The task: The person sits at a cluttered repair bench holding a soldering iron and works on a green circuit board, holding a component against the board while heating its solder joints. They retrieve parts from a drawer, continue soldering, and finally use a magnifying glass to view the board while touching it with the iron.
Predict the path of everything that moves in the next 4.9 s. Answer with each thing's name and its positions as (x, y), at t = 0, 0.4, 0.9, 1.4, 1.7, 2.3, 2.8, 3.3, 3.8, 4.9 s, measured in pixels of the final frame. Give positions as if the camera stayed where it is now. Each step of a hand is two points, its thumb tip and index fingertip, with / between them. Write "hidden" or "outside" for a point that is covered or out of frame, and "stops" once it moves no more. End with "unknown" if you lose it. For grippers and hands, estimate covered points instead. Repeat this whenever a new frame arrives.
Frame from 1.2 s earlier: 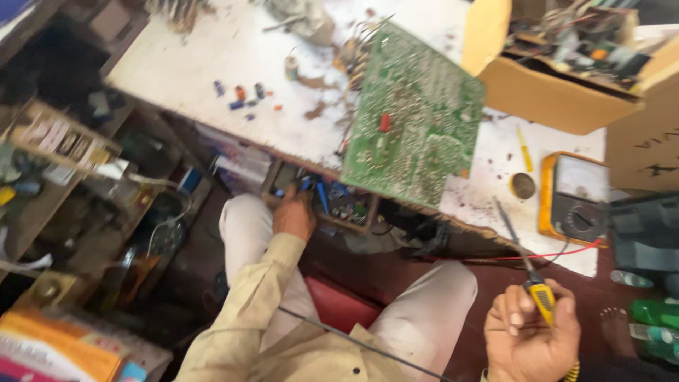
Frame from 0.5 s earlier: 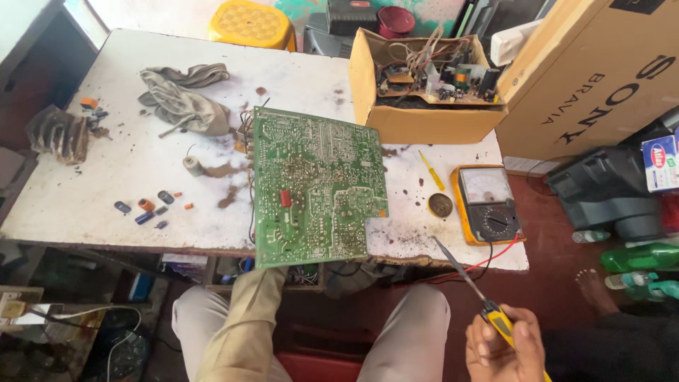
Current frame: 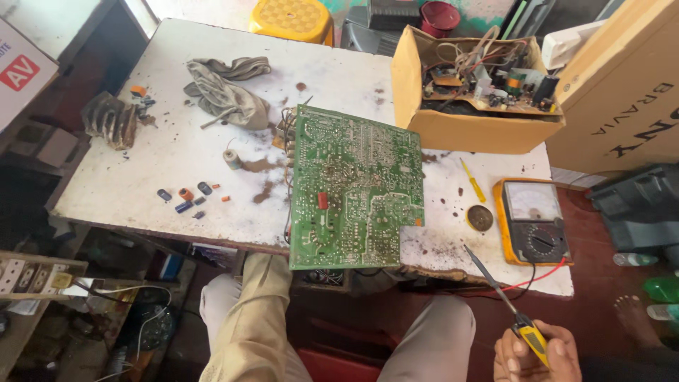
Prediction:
yellow soldering iron: (529, 334) (520, 325) (473, 296) (542, 320) (544, 277) (485, 233) (428, 197) (430, 187) (443, 193) (452, 200)
black magnifying glass: hidden hidden (311, 282) (310, 278) (281, 325) (337, 192) (308, 209) (294, 218) (332, 222) (356, 202)
wooden parts drawer: (302, 278) (303, 278) (286, 269) hidden hidden hidden hidden hidden hidden hidden
left hand: (312, 203)/(296, 178) (299, 199)/(276, 173) (329, 288)/(314, 271) (326, 292)/(308, 268) (309, 348)/(305, 318) (341, 242)/(335, 227) (322, 253)/(316, 225) (311, 264)/(309, 246) (343, 274)/(334, 254) (359, 250)/(357, 230)
right hand: (561, 349)/(542, 323) (548, 333)/(524, 318) (505, 309)/(488, 292) (580, 325)/(543, 305) (578, 288)/(545, 275) (503, 238)/(500, 235) (421, 211)/(418, 200) (399, 196)/(422, 180) (399, 206)/(430, 188) (467, 196)/(461, 189)

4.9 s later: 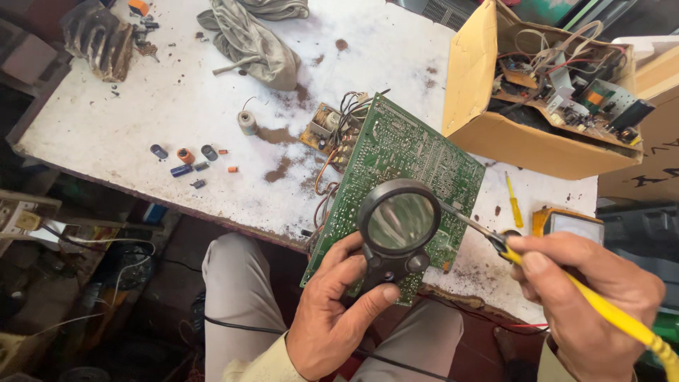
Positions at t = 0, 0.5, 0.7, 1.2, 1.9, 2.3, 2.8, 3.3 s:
yellow soldering iron: (515, 256) (489, 226) (480, 219) (473, 214) (472, 213) (486, 215) (487, 177) (491, 180)
right hand: (538, 259)/(530, 245) (508, 220)/(493, 209) (497, 216)/(482, 205) (491, 211)/(478, 198) (487, 212)/(473, 199) (478, 227)/(449, 211) (457, 195)/(435, 191) (460, 194)/(443, 189)

